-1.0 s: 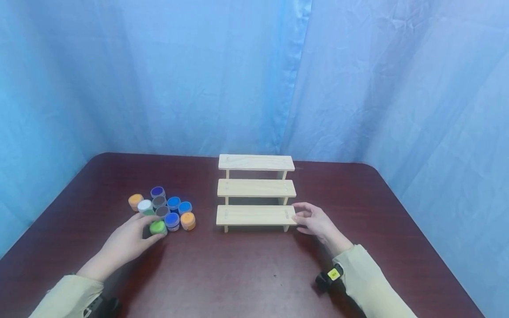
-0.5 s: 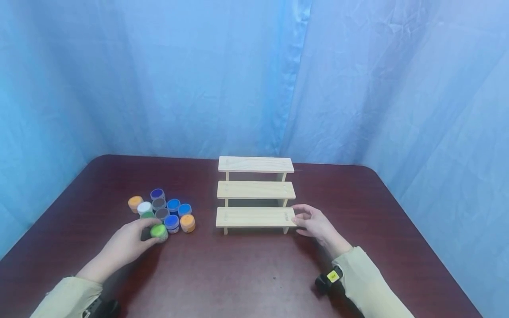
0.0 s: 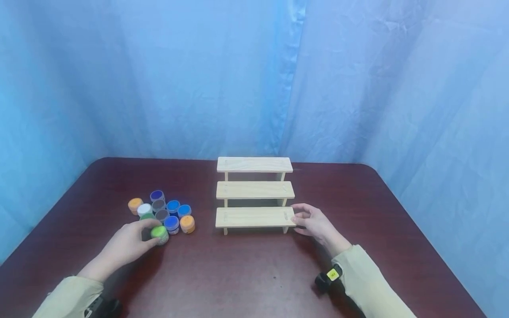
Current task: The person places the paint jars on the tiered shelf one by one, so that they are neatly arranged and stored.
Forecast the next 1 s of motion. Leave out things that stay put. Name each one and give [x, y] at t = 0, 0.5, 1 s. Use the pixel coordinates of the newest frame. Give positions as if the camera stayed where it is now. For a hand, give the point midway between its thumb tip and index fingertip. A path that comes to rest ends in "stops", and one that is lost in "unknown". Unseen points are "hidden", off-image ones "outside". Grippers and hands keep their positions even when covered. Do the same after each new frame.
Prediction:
lime green paint jar: [160, 234] [160, 229] [162, 216]
left hand: [167, 232] [168, 226] [169, 212]

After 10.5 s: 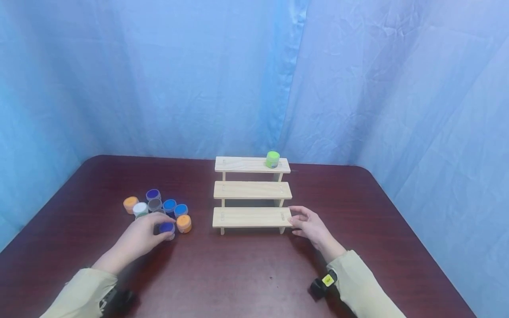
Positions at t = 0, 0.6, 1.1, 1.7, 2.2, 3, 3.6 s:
royal blue paint jar: [167, 231] [167, 233] [167, 233] [171, 229] [171, 226] [180, 213] [188, 205]
left hand: [179, 226] [177, 231] [178, 230] [181, 225] [182, 220] [190, 209] [198, 201]

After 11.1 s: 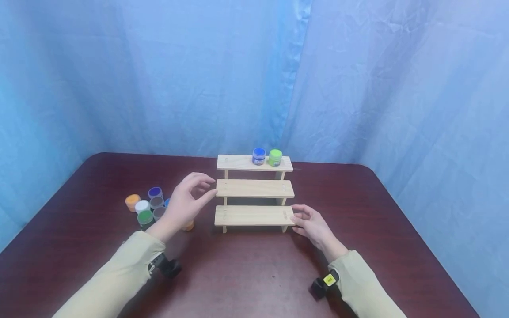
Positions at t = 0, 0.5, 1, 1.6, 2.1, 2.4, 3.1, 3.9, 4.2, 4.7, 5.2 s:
orange paint jar: [188, 225] [188, 225] [188, 225] [188, 225] [188, 225] [188, 222] [189, 223] [194, 230] stops
left hand: [221, 186] [210, 197] [204, 208] [200, 215] [197, 217] [196, 217] [196, 219] [199, 225] stops

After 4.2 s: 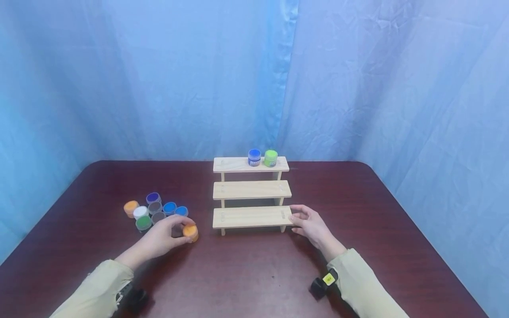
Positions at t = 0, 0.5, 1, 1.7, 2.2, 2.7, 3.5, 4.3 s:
orange paint jar: [190, 232] [191, 233] [191, 234] [191, 228] [196, 221] [200, 215] [205, 205] [213, 183]
left hand: [198, 231] [199, 231] [200, 231] [200, 223] [204, 217] [210, 211] [214, 201] [222, 180]

